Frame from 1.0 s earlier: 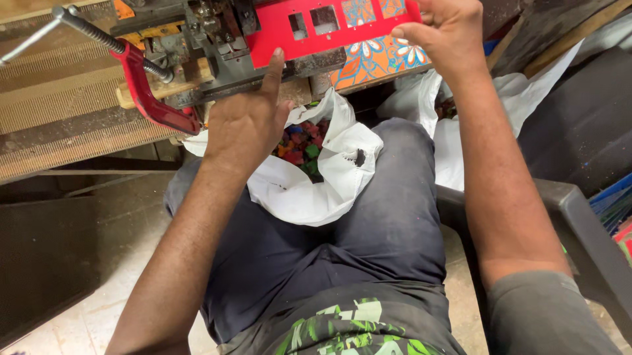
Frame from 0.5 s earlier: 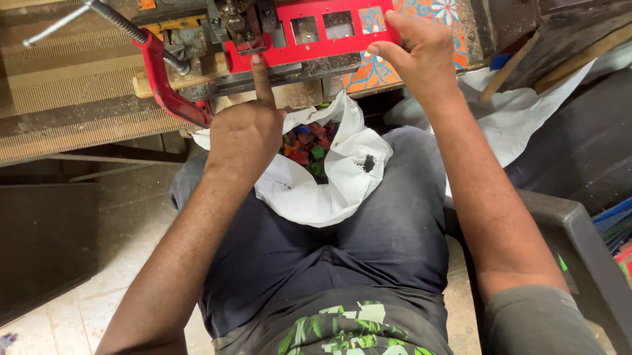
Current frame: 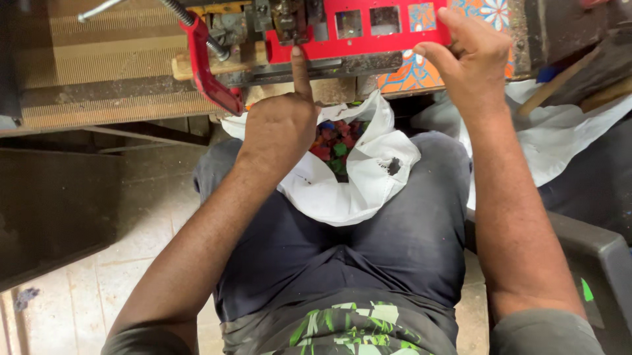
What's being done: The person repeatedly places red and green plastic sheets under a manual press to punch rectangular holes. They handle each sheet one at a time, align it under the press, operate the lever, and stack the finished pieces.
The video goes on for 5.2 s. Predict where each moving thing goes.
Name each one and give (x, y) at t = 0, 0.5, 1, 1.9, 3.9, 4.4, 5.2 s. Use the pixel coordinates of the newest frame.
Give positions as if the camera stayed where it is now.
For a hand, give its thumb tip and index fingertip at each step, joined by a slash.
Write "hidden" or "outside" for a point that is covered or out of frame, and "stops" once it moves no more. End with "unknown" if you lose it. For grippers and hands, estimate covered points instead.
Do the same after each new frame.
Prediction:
red plastic sheet with rectangular holes: (361, 24) (360, 25) (359, 25) (372, 25) (343, 146) (343, 147) (346, 156)
left hand: (317, 109)/(289, 50) (311, 106)/(291, 51) (316, 109)/(290, 52) (325, 118)/(307, 62) (298, 152)/(299, 141) (297, 154)/(297, 140) (306, 156)/(299, 147)
right hand: (418, 50)/(441, 19) (416, 52)/(424, 25) (416, 51)/(425, 32) (436, 53)/(442, 33) unknown

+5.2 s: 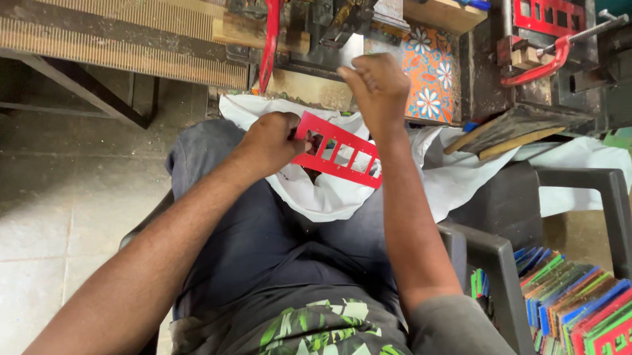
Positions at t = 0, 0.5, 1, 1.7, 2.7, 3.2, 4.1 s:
right hand: (353, 63)/(364, 61) (338, 42)/(357, 55) (344, 55)/(344, 47) (349, 55)/(339, 44) (349, 56)/(344, 45) (334, 39)/(346, 48) (338, 43)/(344, 45)

